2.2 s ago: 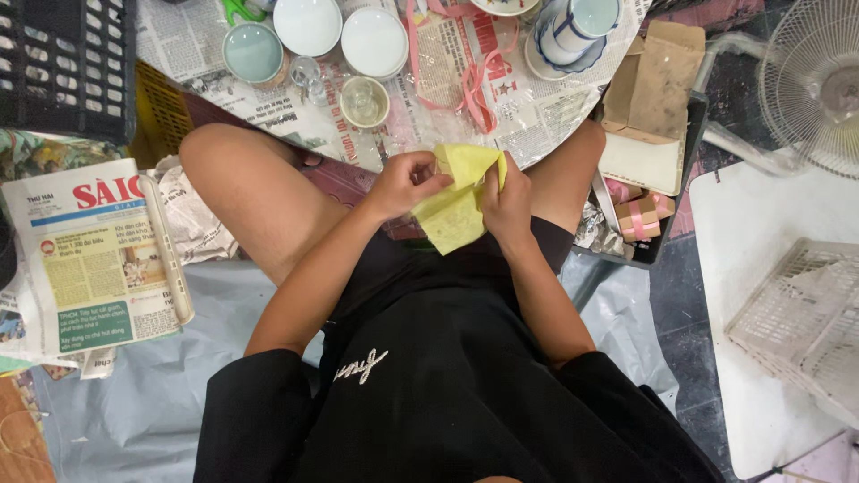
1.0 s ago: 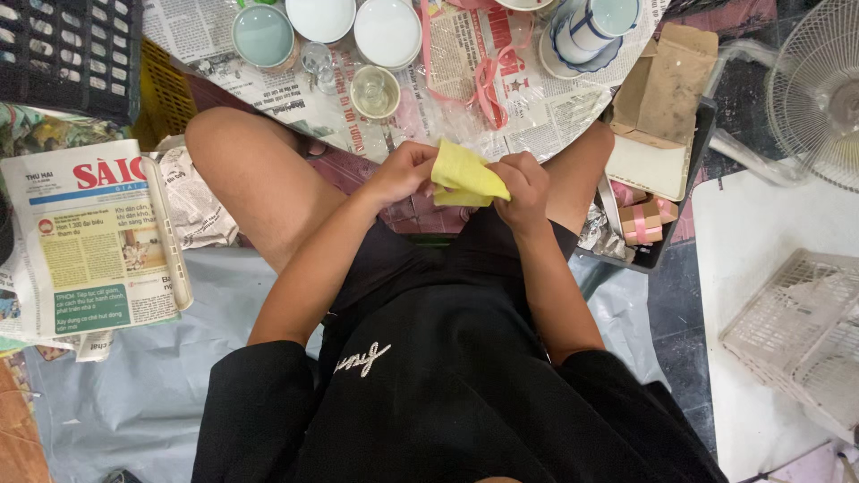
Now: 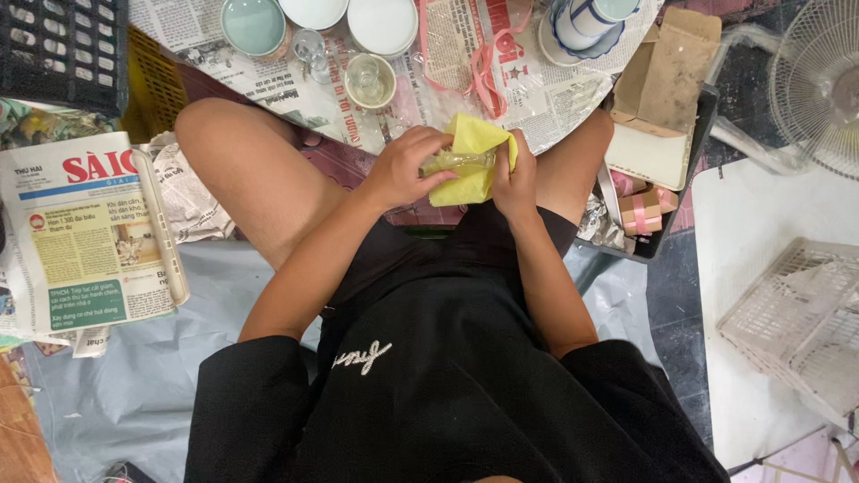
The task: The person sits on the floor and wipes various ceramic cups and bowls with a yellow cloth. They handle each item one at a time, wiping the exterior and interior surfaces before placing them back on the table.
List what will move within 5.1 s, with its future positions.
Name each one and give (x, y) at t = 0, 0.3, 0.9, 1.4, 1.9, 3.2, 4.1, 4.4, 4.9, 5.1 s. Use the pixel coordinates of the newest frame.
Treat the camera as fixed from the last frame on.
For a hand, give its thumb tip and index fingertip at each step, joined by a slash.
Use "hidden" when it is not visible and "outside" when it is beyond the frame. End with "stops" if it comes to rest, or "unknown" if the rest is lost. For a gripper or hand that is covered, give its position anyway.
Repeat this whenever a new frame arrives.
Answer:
yellow cloth: (472, 158) (470, 160) (432, 160) (440, 188) (459, 201) (447, 152) (331, 107) (335, 116) (408, 98) (481, 102)
small clear stemmed glass: (456, 161) (454, 163) hidden hidden hidden (275, 82) outside outside outside outside
left hand: (455, 178)/(451, 140) (454, 175)/(457, 142) (434, 169)/(439, 135) (444, 189)/(449, 155) (445, 198)/(457, 197) (313, 81)/(313, 37) outside outside outside outside
right hand: (502, 144)/(500, 150) (497, 146)/(483, 143) (456, 177)/(458, 136) (460, 195)/(463, 168) (489, 206)/(488, 192) (476, 155)/(464, 146) (360, 97)/(343, 95) (364, 107)/(348, 100) (445, 94)/(429, 69) (513, 103)/(510, 84)

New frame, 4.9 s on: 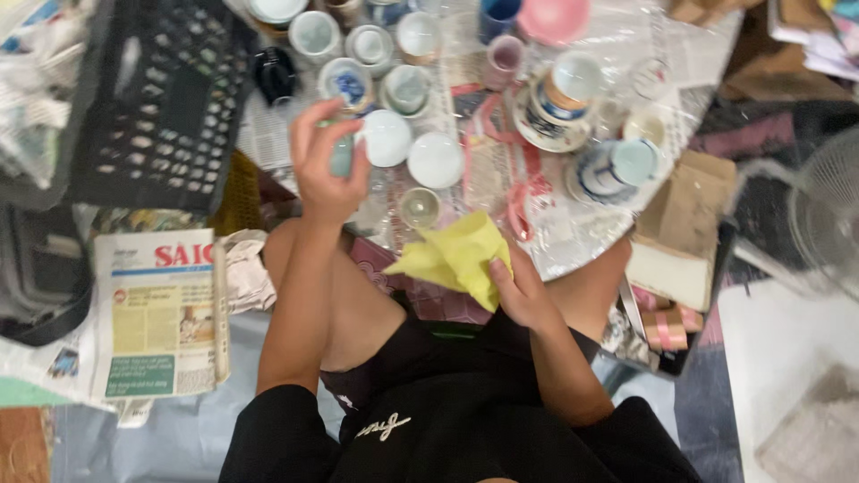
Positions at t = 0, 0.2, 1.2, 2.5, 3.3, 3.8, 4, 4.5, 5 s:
yellow cloth: (459, 256) (522, 264) (550, 281) (488, 219) (458, 290) (498, 284) (504, 301) (510, 346) (514, 353)
white cup with blue stripes: (628, 164) (628, 164) (599, 142) (435, 271) (459, 268) (473, 305) (477, 300) (496, 313) (499, 315)
left hand: (361, 144)/(356, 125) (503, 188)/(515, 163) (599, 141)/(613, 125) (407, 255)/(446, 254) (465, 291)/(469, 269) (483, 335)/(483, 287) (488, 333)/(481, 278) (472, 338)/(489, 315) (484, 338)/(486, 310)
right hand: (492, 259)/(479, 233) (550, 268)/(549, 251) (581, 284)/(580, 273) (523, 227)/(515, 229) (463, 309)/(460, 299) (495, 294)/(480, 302) (497, 305)/(487, 300) (514, 327)/(500, 309) (499, 335)/(503, 320)

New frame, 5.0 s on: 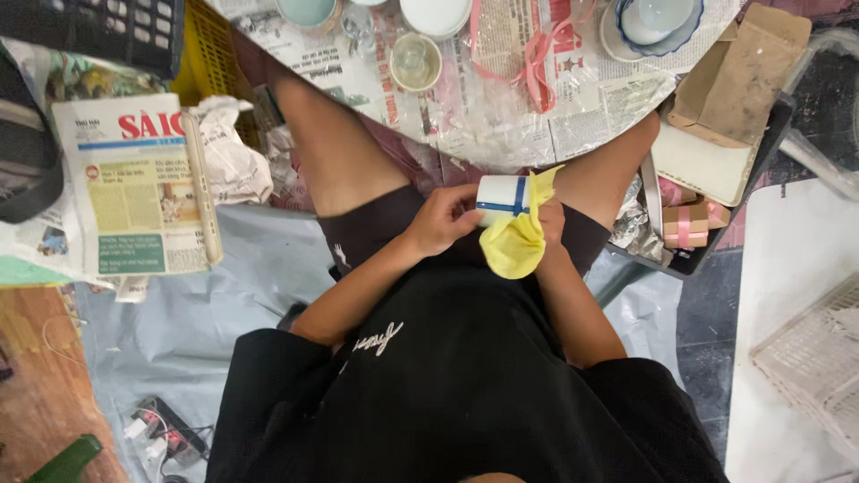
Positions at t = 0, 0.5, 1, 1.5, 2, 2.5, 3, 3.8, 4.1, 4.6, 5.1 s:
yellow cloth: (517, 236) (536, 236) (503, 237) (535, 226) (522, 238) (531, 226) (529, 233) (533, 208) (556, 169) (474, 230) (480, 205)
white cup with blue stripes: (502, 200) (511, 206) (491, 199) (510, 199) (502, 207) (497, 206) (504, 207) (499, 201) (478, 203) (447, 180) (486, 164)
left hand: (483, 216)/(488, 192) (479, 228)/(491, 185) (476, 211)/(488, 185) (487, 238)/(488, 168) (484, 218)/(496, 205) (487, 242)/(487, 182) (476, 228)/(491, 183) (491, 235)/(484, 172) (461, 226)/(461, 173) (433, 185)/(446, 164) (470, 188)/(480, 147)
right hand: (501, 219)/(506, 201) (499, 223)/(512, 201) (488, 215)/(494, 199) (520, 204)/(523, 187) (496, 221)/(506, 204) (495, 215)/(508, 202) (498, 215)/(507, 191) (504, 216)/(513, 191) (562, 183)/(574, 163) (494, 248)/(487, 203) (498, 206)/(490, 187)

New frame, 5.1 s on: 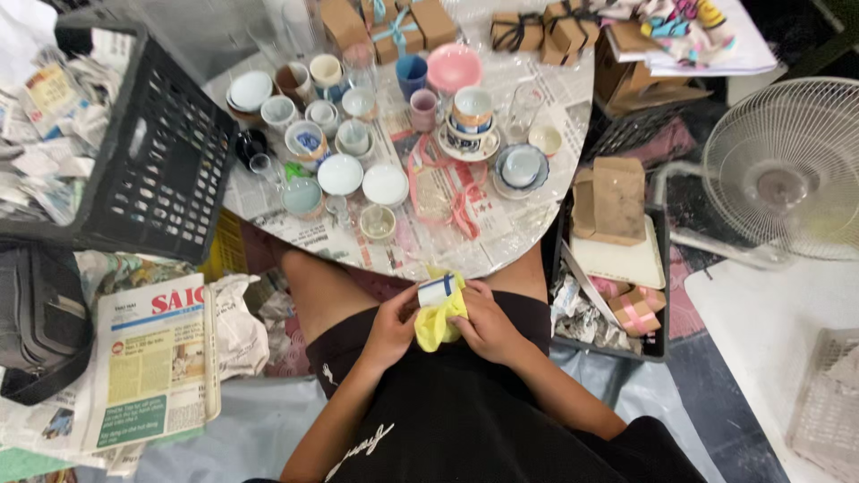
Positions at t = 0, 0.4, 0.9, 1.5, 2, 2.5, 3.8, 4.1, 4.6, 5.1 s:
yellow cloth: (438, 319) (453, 286) (447, 303) (451, 302) (449, 302) (441, 310) (438, 303) (437, 311) (440, 315) (447, 319)
white cup with blue stripes: (436, 291) (456, 260) (441, 279) (449, 278) (449, 276) (435, 287) (440, 281) (440, 294) (434, 299) (450, 299)
left hand: (428, 309)/(431, 282) (440, 306)/(431, 260) (435, 295)/(437, 273) (431, 293)/(438, 284) (439, 313)/(431, 271) (426, 298)/(430, 285) (436, 316)/(425, 284) (419, 305)/(433, 313) (432, 322)/(425, 296) (445, 332)/(434, 297)
right hand: (451, 318)/(442, 305) (465, 282)/(449, 280) (461, 305)/(450, 297) (463, 303)/(453, 298) (460, 299)/(448, 294) (451, 312)/(441, 304) (448, 299)/(440, 297) (449, 309)/(442, 305) (450, 312)/(443, 307) (458, 318)/(449, 312)

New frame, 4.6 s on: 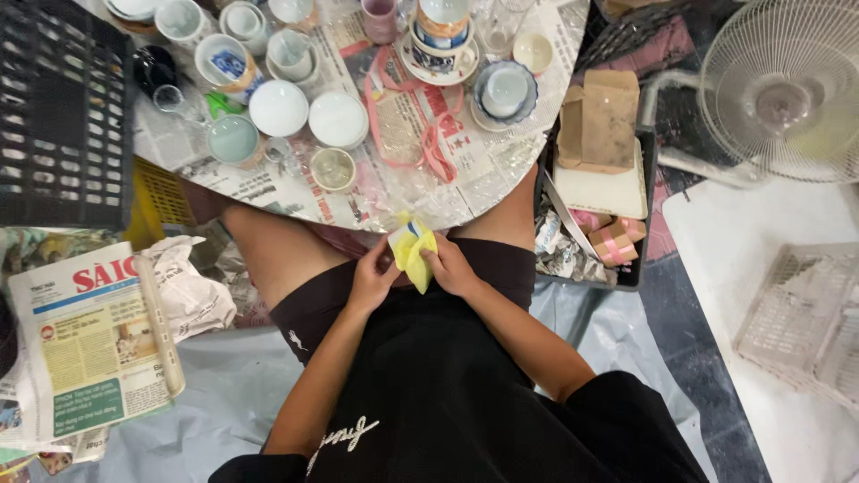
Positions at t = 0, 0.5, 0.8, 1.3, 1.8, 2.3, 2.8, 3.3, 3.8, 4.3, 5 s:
yellow cloth: (413, 254) (422, 260) (430, 280) (431, 276) (470, 224) (422, 269) (380, 289) (402, 281) (390, 230) (442, 262) (466, 231)
white cup with blue stripes: (405, 235) (423, 238) (420, 262) (420, 252) (403, 262) (414, 290) (404, 283) (394, 276) (383, 269) (413, 224) (413, 163)
left hand: (405, 261)/(395, 231) (419, 276)/(405, 237) (402, 257)/(425, 259) (426, 287)/(415, 248) (412, 296)/(399, 242) (442, 322)/(426, 257) (427, 291)/(420, 254) (439, 309)/(420, 260) (411, 287)/(366, 257) (434, 251)/(398, 207) (407, 193)/(410, 141)
right hand: (424, 251)/(416, 244) (433, 258)/(423, 252) (443, 282)/(437, 263) (443, 273)/(434, 261) (488, 248)/(468, 221) (427, 275)/(413, 244) (391, 323)/(382, 257) (415, 280)/(399, 242) (422, 252)/(400, 249) (426, 252)/(425, 237) (490, 235)/(485, 222)

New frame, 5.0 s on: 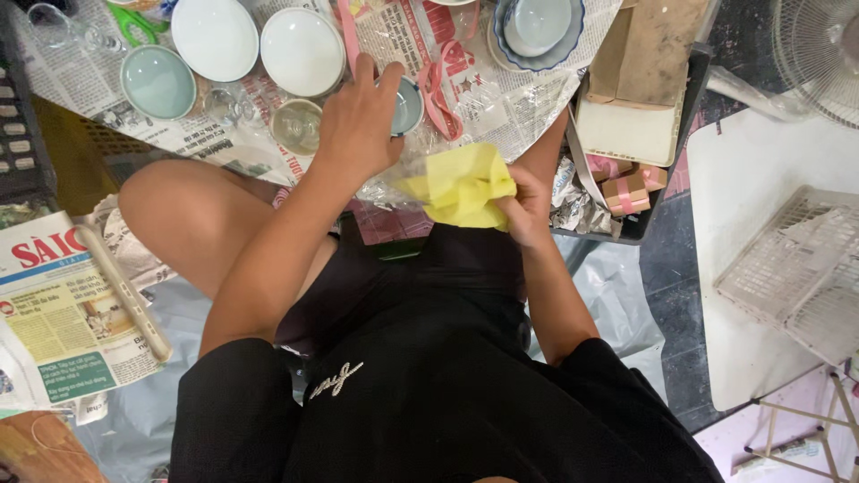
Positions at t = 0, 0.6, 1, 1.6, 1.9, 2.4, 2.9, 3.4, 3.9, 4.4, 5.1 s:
yellow cloth: (466, 185) (473, 182) (476, 180) (454, 185) (495, 152) (490, 204) (463, 122) (391, 248) (420, 212) (411, 237) (420, 214)
white teacup with blue floral pattern: (540, 21) (540, 21) (540, 21) outside (438, 142) (388, 208) (397, 214) (399, 233) (387, 269) (412, 214) hidden
left hand: (393, 144)/(396, 71) (441, 111)/(445, 67) (533, 51)/outside (571, 36)/outside (430, 184)/(428, 82) (366, 194)/(389, 161) (383, 221)/(395, 186) (373, 220)/(411, 208) (406, 280)/(409, 231) (407, 211)/(420, 195) (420, 258)/(422, 208)
right hand: (496, 193)/(491, 174) (497, 185)/(494, 162) (507, 179)/(502, 170) (495, 176)/(477, 162) (542, 150)/(516, 124) (540, 190)/(566, 143) (511, 132)/(501, 114) (395, 275)/(400, 254) (429, 215)/(414, 202) (409, 268)/(404, 248) (431, 218)/(411, 195)

